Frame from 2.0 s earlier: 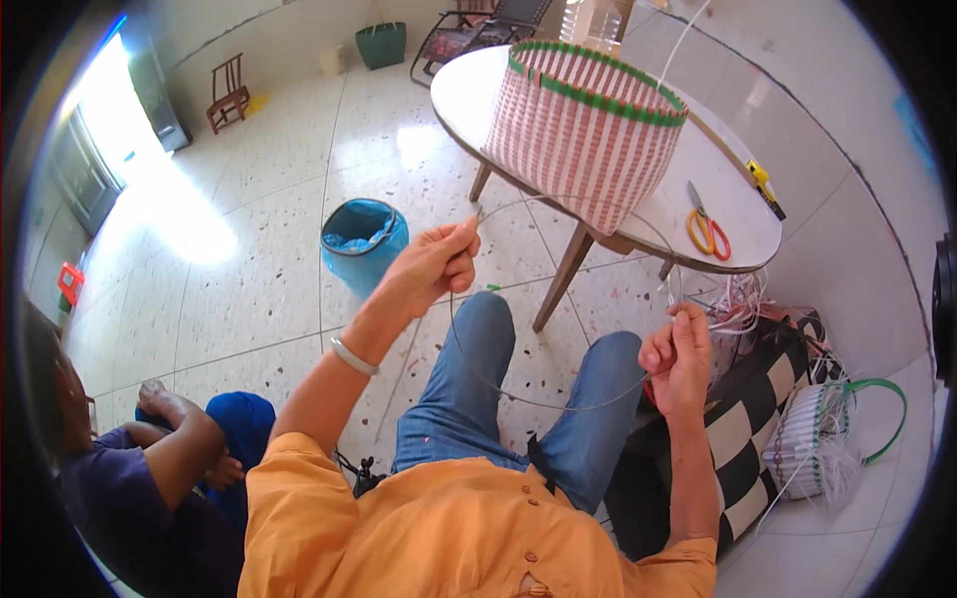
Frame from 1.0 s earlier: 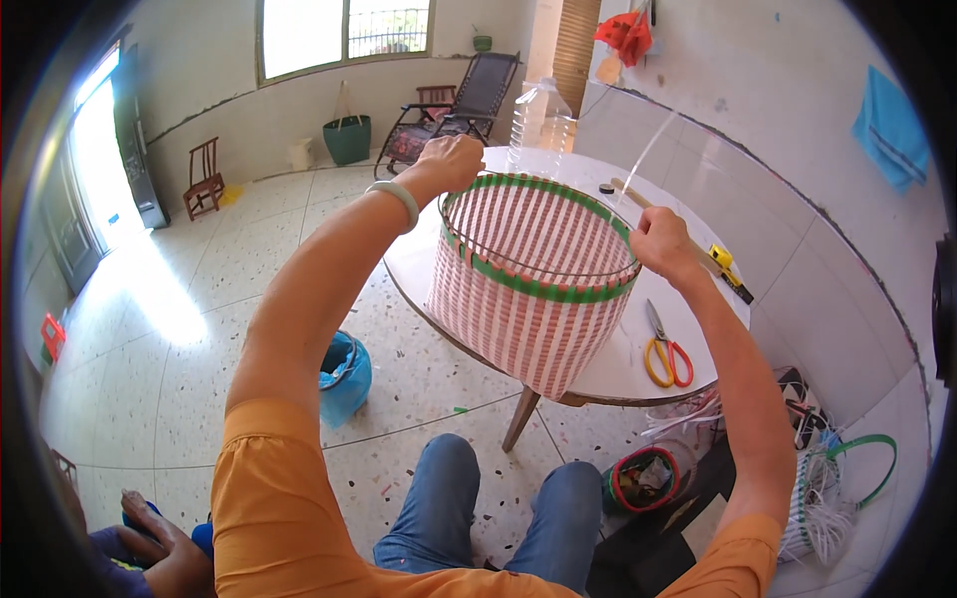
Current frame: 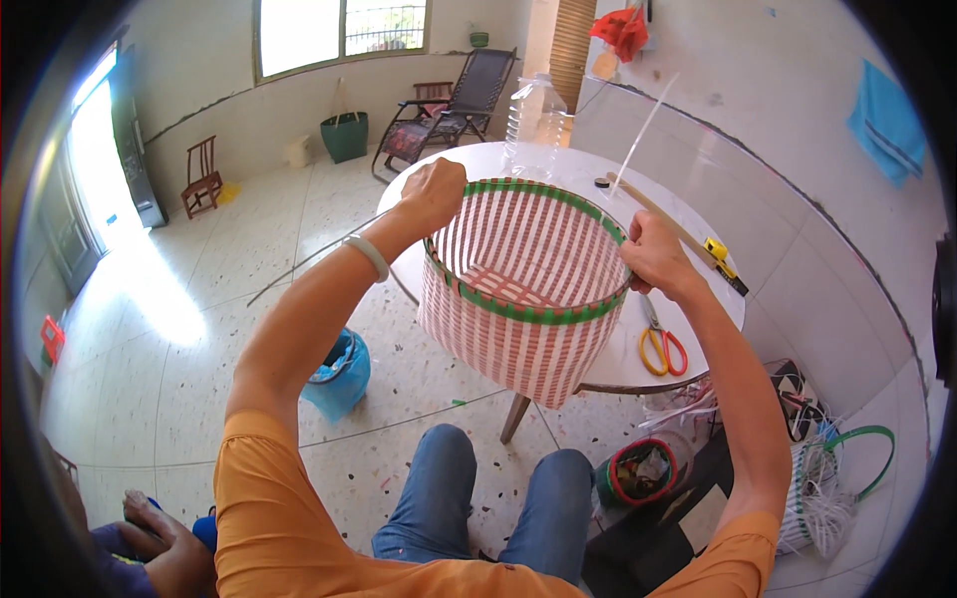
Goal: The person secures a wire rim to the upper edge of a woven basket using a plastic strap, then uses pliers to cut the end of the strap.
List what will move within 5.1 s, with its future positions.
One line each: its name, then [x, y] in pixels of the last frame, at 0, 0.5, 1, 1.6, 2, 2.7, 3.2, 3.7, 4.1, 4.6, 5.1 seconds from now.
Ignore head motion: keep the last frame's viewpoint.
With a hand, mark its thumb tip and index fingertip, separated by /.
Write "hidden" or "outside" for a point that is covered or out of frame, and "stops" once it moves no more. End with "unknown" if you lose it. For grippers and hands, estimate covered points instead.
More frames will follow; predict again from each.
pink and white woven basket with green rim: [522, 290] [480, 417] [486, 502] [485, 504] [483, 506] [489, 509] stops
thin metal wire loop: [523, 305] [497, 542] [493, 595] [493, 596] [492, 597] outside stops
left hand: [453, 188]/[449, 189] [360, 350]/[358, 358] [402, 446]/[386, 458] [400, 445]/[388, 455] [399, 446]/[385, 460] [406, 451]/[393, 463] [405, 453]/[392, 466] [411, 451]/[394, 464] stops
right hand: [627, 246]/[634, 241] [616, 392]/[627, 389] [586, 491]/[593, 489] [582, 498]/[587, 489] [542, 478]/[555, 468] [460, 433]/[451, 427] [459, 437]/[451, 438] [460, 431]/[469, 426] [460, 425]/[479, 417] [456, 430]/[476, 422] [456, 419]/[475, 418]

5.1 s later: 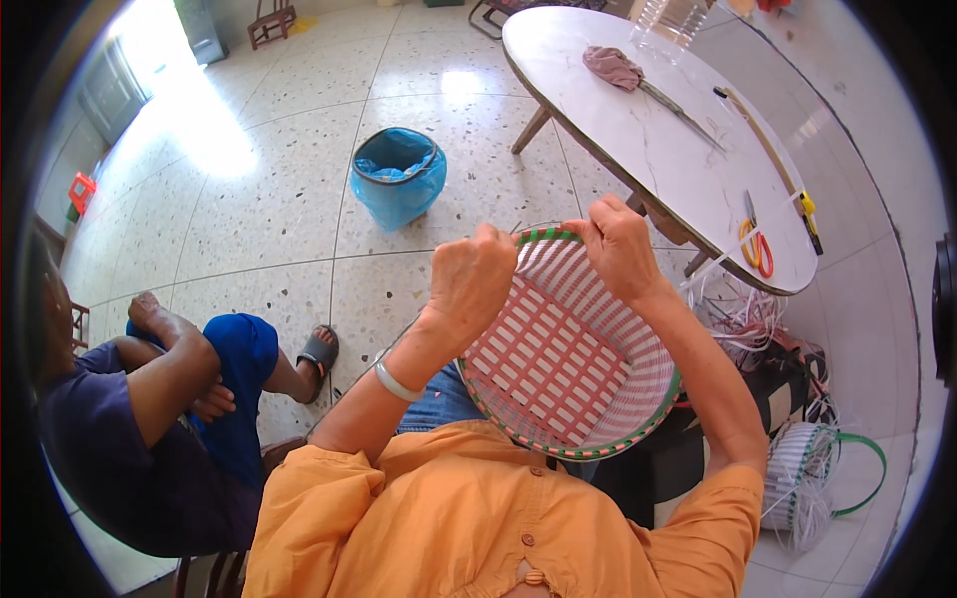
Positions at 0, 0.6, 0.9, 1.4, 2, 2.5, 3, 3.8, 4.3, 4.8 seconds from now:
thin metal wire loop: [568, 453] [563, 455] [551, 452] [561, 449] [562, 449] [569, 449] [566, 449] [550, 447] [552, 446] [564, 451]
right hand: [573, 223]/[592, 229] [664, 257]/[668, 258] [673, 312]/[685, 324] [674, 313]/[683, 323] [590, 234]/[597, 226] [568, 224]/[567, 221] [564, 225]/[565, 223] [672, 230]/[665, 242] [643, 289]/[658, 294] [538, 233]/[529, 220]

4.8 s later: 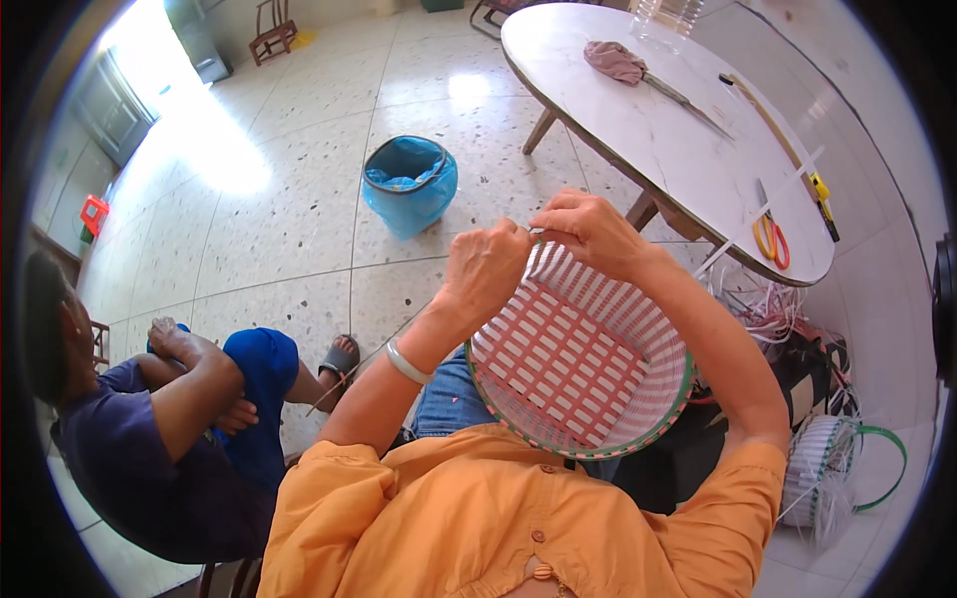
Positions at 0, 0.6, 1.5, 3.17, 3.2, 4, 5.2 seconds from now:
pink and white woven basket with green rim: [580, 347] [578, 347] [586, 355] [666, 315] stops
thin metal wire loop: [580, 453] [587, 456] [591, 457] [719, 112] [718, 112] [696, 97] [706, 105]
yellow and black pliers: [827, 214] [827, 214] [827, 214] [827, 214] [827, 214] [825, 220] [788, 237]
left hand: [528, 241]/[512, 245] [497, 250]/[496, 255] [524, 209]/[522, 213] [686, 193]/[686, 189] [684, 196]/[684, 191] [691, 211]/[691, 202] [711, 185]/[706, 182]
right hand: [547, 236]/[537, 224] [563, 234]/[545, 227] [559, 241]/[549, 223] [813, 268]/[814, 264] [814, 264]/[816, 261] [824, 241]/[829, 243] [790, 296]/[779, 281]

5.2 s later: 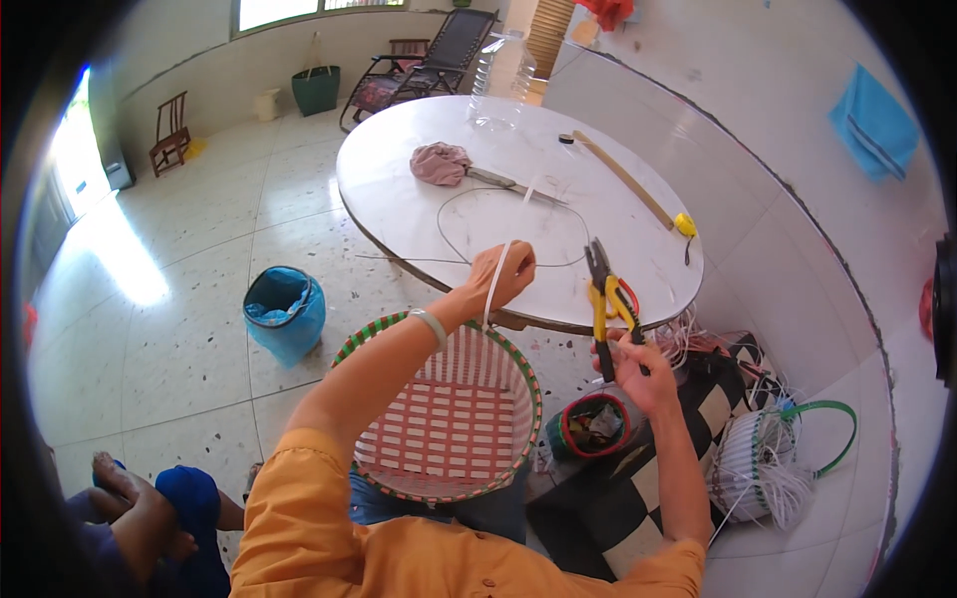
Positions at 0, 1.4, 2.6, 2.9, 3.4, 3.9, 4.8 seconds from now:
thin metal wire loop: [513, 190] [518, 194] [494, 181] stops
yellow and black pliers: [609, 296] [565, 312] [549, 277] [552, 279] [549, 279] [555, 294] [556, 319]
left hand: [530, 266]/[526, 265] [543, 274]/[539, 273] [586, 299]/[573, 314] [585, 300]/[571, 315] [583, 295]/[570, 314] [524, 259]/[518, 258] [513, 275]/[508, 279]
right hand: [632, 346]/[618, 335] [556, 335]/[560, 342] [543, 322]/[548, 330] [545, 320]/[549, 328] [549, 319]/[551, 328] [549, 318]/[551, 329] [554, 340]/[558, 348]

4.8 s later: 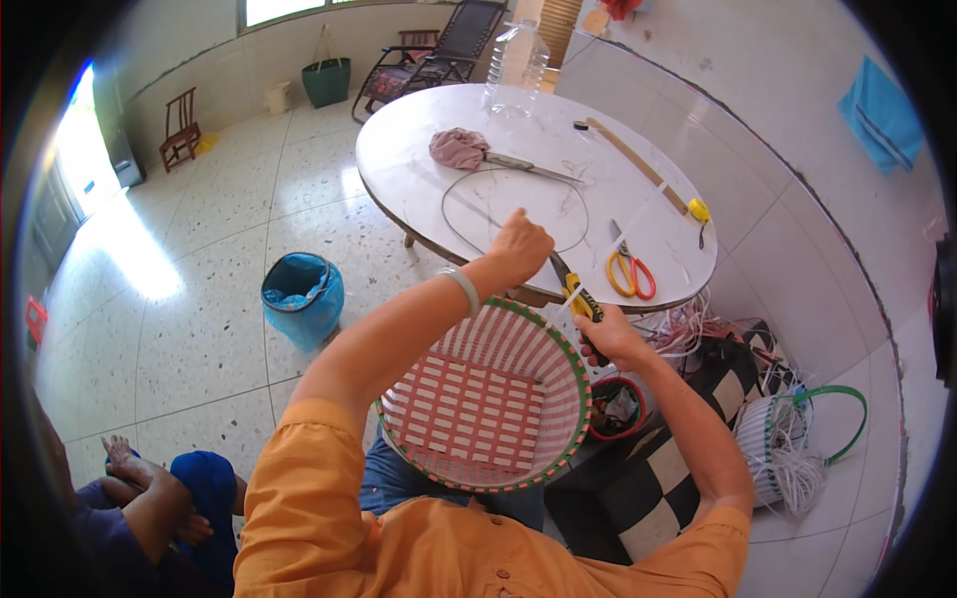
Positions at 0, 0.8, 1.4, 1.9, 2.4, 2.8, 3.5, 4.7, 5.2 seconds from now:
thin metal wire loop: [514, 169] [515, 169] [515, 169] [520, 172] [525, 175] [503, 149] [552, 562] [491, 567] [495, 564]
yellow and black pliers: [577, 296] [583, 301] [592, 319] [662, 286] [666, 267] stops
short piece of wire: [486, 215] [476, 190] [405, 177] stops
left hand: [533, 254]/[529, 259] [508, 229]/[503, 237] [426, 195]/[430, 191] [474, 256]/[472, 252] [475, 254]/[477, 254] [476, 283]/[481, 279] [534, 490]/[545, 463] [483, 459]/[501, 467] [495, 462]/[509, 464]
right hand: [574, 318]/[578, 326] [581, 323]/[585, 329] [592, 344]/[593, 347] [650, 301]/[658, 309] [625, 246]/[637, 246] [594, 233]/[588, 227] [630, 363]/[606, 344] [502, 457]/[524, 460] [515, 457]/[534, 461]

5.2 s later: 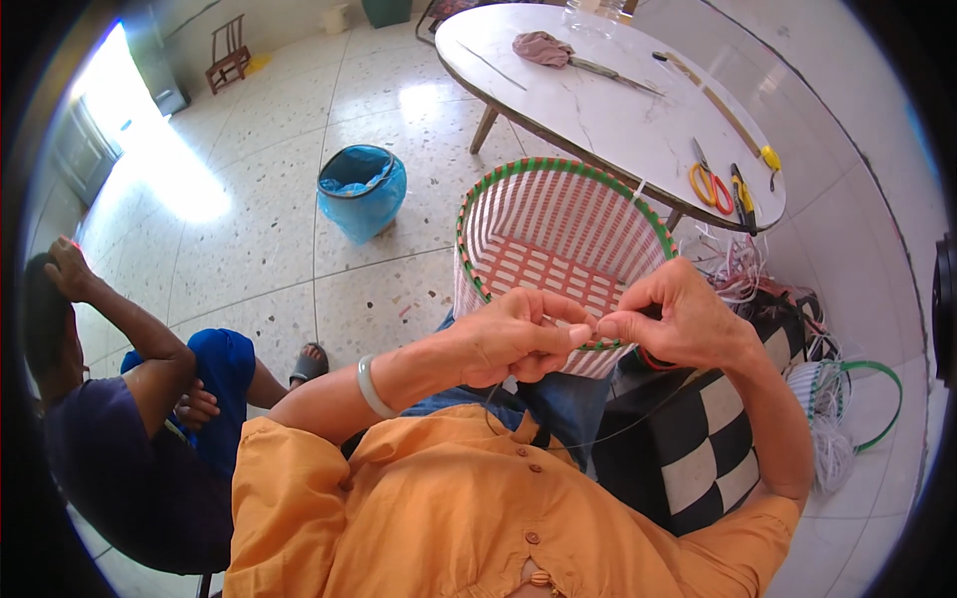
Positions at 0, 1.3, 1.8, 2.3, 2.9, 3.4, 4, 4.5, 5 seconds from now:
thin metal wire loop: [580, 446] [573, 457] [582, 452] [577, 446] [608, 139] [598, 129] [576, 133] [563, 127] [587, 133]
left hand: [587, 323]/[596, 335] [588, 298]/[571, 338] [581, 283]/[552, 336] [574, 262]/[568, 321] [464, 204]/[477, 246] [471, 172]/[491, 189] [447, 224]/[486, 218] [510, 295]/[476, 277] [560, 370]/[559, 326]
right hand: [610, 319]/[626, 331] [600, 316]/[629, 318] [608, 300]/[633, 301] [619, 279]/[648, 282] [716, 191]/[714, 214] [711, 194]/[703, 205] [705, 189]/[689, 189] [676, 195]/[669, 192] [673, 208]/[667, 208]

